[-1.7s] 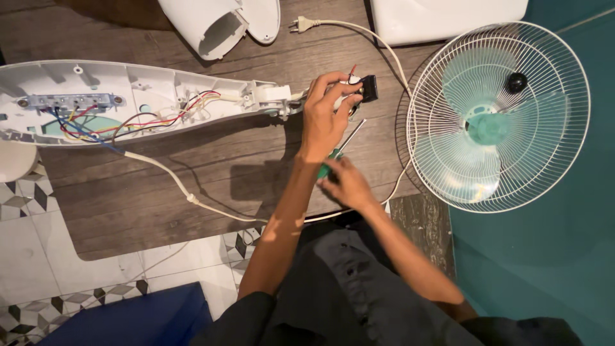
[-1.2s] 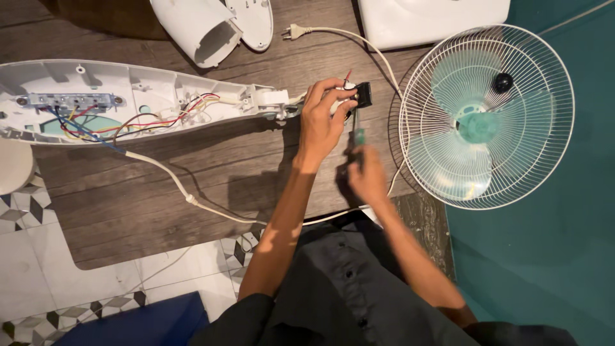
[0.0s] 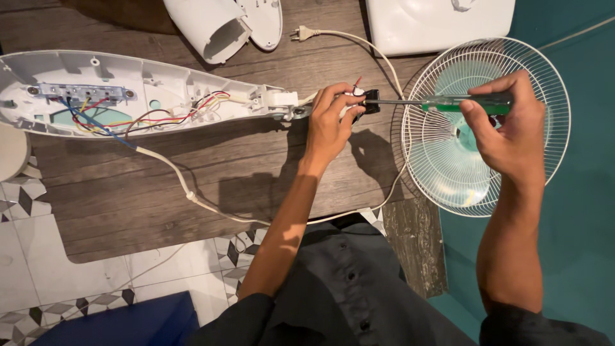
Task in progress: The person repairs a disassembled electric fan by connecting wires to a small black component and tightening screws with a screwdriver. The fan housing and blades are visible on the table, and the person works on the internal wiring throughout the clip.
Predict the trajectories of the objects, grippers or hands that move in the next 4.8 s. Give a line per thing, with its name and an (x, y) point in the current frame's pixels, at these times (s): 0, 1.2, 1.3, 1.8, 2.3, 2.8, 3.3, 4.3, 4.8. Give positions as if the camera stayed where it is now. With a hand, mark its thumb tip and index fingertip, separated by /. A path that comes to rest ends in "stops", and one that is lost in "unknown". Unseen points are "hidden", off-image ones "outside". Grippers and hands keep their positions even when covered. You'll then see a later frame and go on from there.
green-handled screwdriver: (437, 103) (432, 85) (432, 84) (433, 83) (431, 81) (430, 80) (426, 77) (432, 74) (425, 75)
right hand: (465, 100)/(485, 100) (460, 78)/(482, 55) (461, 83)/(481, 51) (462, 84)/(480, 62) (458, 74)/(477, 50) (454, 83)/(471, 42) (454, 82)/(468, 54) (465, 69)/(485, 47) (452, 81)/(461, 39)

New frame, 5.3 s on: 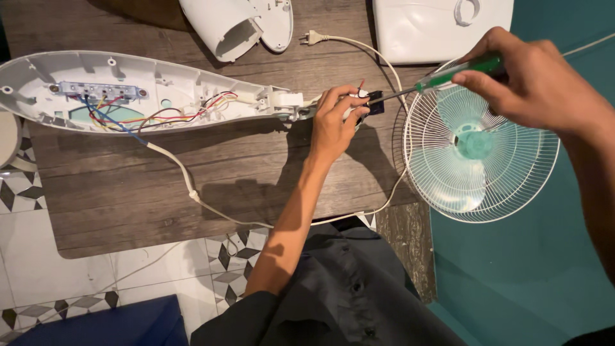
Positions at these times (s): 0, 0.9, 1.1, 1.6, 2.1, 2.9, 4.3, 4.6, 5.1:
green-handled screwdriver: (434, 83) (438, 82) (436, 81) (433, 75) (435, 73) (435, 85) (458, 101) (468, 110) (392, 160)
small black capacitor: (376, 103) (373, 101) (371, 98) (375, 101) (381, 104) (383, 104) (388, 117) stops
white fan stand housing with motor and wiring: (180, 97) (178, 97) (179, 103) (181, 105) (188, 113) (187, 106) (183, 104) (187, 104) (187, 110)
right hand: (462, 81)/(476, 62) (464, 79)/(486, 59) (462, 85)/(474, 48) (459, 77)/(477, 55) (467, 66)/(478, 56) (469, 95)/(492, 54) (503, 95)/(501, 101) (498, 121)/(501, 120) (409, 164)/(410, 162)

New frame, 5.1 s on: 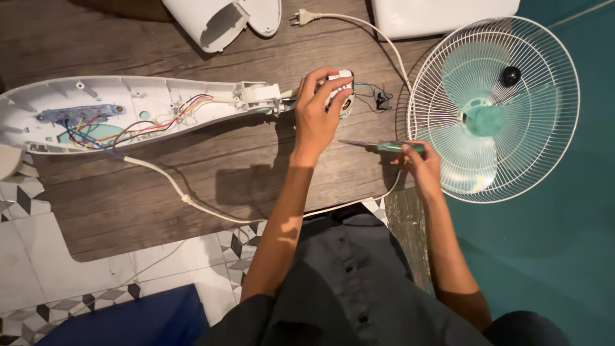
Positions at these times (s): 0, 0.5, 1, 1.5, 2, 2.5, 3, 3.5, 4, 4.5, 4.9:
green-handled screwdriver: (382, 146) (359, 131) stops
small black capacitor: (381, 100) (381, 100) (381, 99) (383, 86) (376, 83) (369, 88) (368, 86) (365, 86) (364, 86) (363, 84) (357, 83)
white fan stand housing with motor and wiring: (160, 111) (165, 115) (163, 114) (163, 114) (163, 113) (167, 122) (168, 117) (169, 117) (170, 113) (162, 114) (154, 100)
right hand: (404, 147)/(406, 145) (377, 140)/(382, 131) (374, 111)/(389, 89) (382, 95)/(390, 80) (384, 89)/(383, 68) (378, 99)/(376, 72) (377, 99)/(371, 72) (376, 98)/(369, 73) (371, 98)/(367, 72) (368, 98)/(362, 72) (362, 100)/(357, 63)

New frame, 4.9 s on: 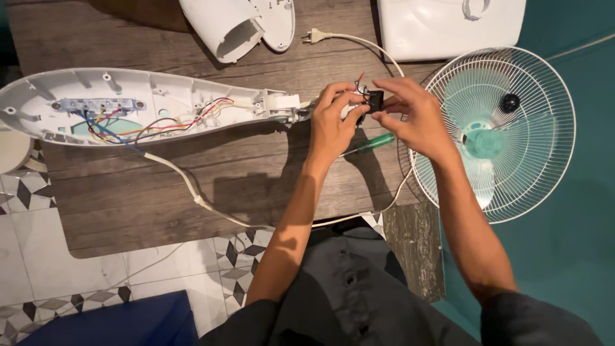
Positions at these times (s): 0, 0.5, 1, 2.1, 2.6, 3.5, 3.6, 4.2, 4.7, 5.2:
green-handled screwdriver: (362, 148) (362, 147) (397, 129) (461, 122) (452, 119) (448, 110) (448, 107) (448, 102) (447, 99) (447, 96)
small black capacitor: (376, 101) (376, 104) (374, 102) (391, 115) (387, 112) (387, 109) stops
white fan stand housing with motor and wiring: (178, 106) (182, 107) (181, 106) (194, 99) (190, 104) (190, 98) (191, 98) (189, 91) stops
left hand: (366, 107)/(360, 98) (366, 109)/(362, 99) (364, 107)/(357, 100) (381, 121)/(375, 115) (377, 119)/(371, 112) (376, 116)/(369, 110) (376, 116)/(370, 111) (374, 111)/(369, 106) stops
right hand: (377, 117)/(375, 82) (374, 157)/(369, 133) (402, 139)/(408, 128) (489, 124)/(509, 121) (475, 119)/(493, 117) (470, 116)/(488, 98) (480, 116)/(489, 91) (471, 105)/(487, 89) (478, 103)/(498, 93) (489, 90)/(501, 82)

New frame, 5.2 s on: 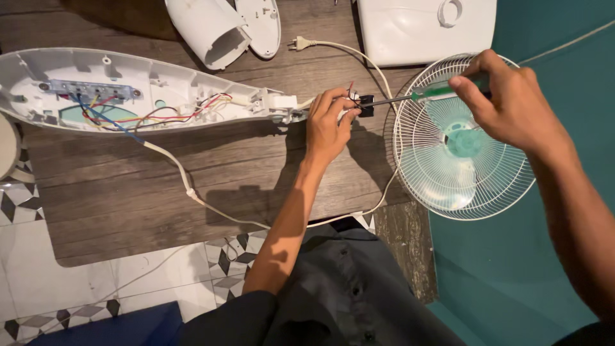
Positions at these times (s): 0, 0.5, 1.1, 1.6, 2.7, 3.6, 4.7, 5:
green-handled screwdriver: (424, 94) (422, 100) (418, 96) (435, 95) (406, 84) (417, 84) (421, 95) (414, 91)
small black capacitor: (366, 106) (364, 105) (361, 101) (389, 116) (355, 95) (366, 101) (368, 109) (363, 106)
white fan stand housing with motor and wiring: (176, 97) (178, 103) (177, 104) (209, 99) (174, 117) (176, 108) (178, 115) (175, 115)
left hand: (357, 112)/(351, 105) (355, 110)/(349, 103) (353, 106)/(345, 101) (375, 121)/(372, 116) (345, 103)/(337, 96) (358, 108)/(351, 98) (359, 117)/(352, 112) (354, 112)/(347, 109)
right hand: (460, 86)/(471, 79) (451, 104)/(467, 97) (451, 96)/(465, 94) (449, 90)/(465, 80) (430, 85)/(447, 71) (436, 77)/(455, 69) (443, 89)/(458, 85) (434, 102)/(443, 66)

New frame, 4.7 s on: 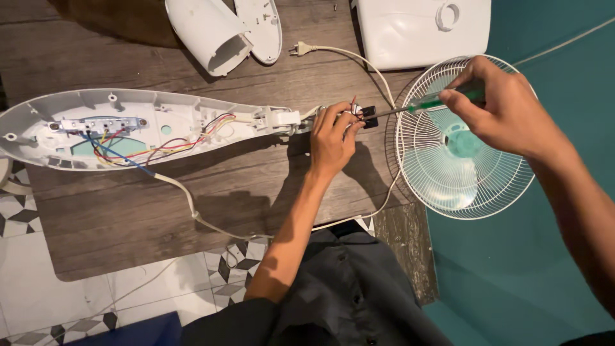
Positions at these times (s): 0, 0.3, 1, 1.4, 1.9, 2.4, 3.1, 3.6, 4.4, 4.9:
green-handled screwdriver: (424, 104) (417, 101) (415, 99) (419, 100) (420, 99) (416, 99) (421, 100) (423, 103) (411, 170) (411, 178)
small black capacitor: (370, 116) (365, 113) (367, 115) (368, 114) (365, 113) (364, 113) (363, 121) (362, 122) (350, 183) (357, 188)
white fan stand housing with motor and wiring: (180, 126) (177, 126) (179, 123) (180, 116) (177, 114) (176, 120) (173, 103) (173, 94) (280, 110) (310, 115)
left hand: (361, 124)/(354, 120) (357, 120)/(349, 117) (359, 122)/(351, 118) (360, 124)/(352, 115) (357, 121)/(348, 115) (356, 123)/(348, 114) (356, 137)/(351, 113) (347, 130)/(345, 105) (325, 186)/(345, 160) (338, 190)/(353, 167)
right hand: (446, 98)/(461, 94) (438, 113)/(447, 76) (438, 108)/(440, 74) (440, 102)/(453, 78) (444, 103)/(454, 79) (438, 99)/(454, 76) (445, 96)/(461, 80) (448, 98)/(465, 81) (434, 166)/(438, 160) (434, 173)/(433, 170)

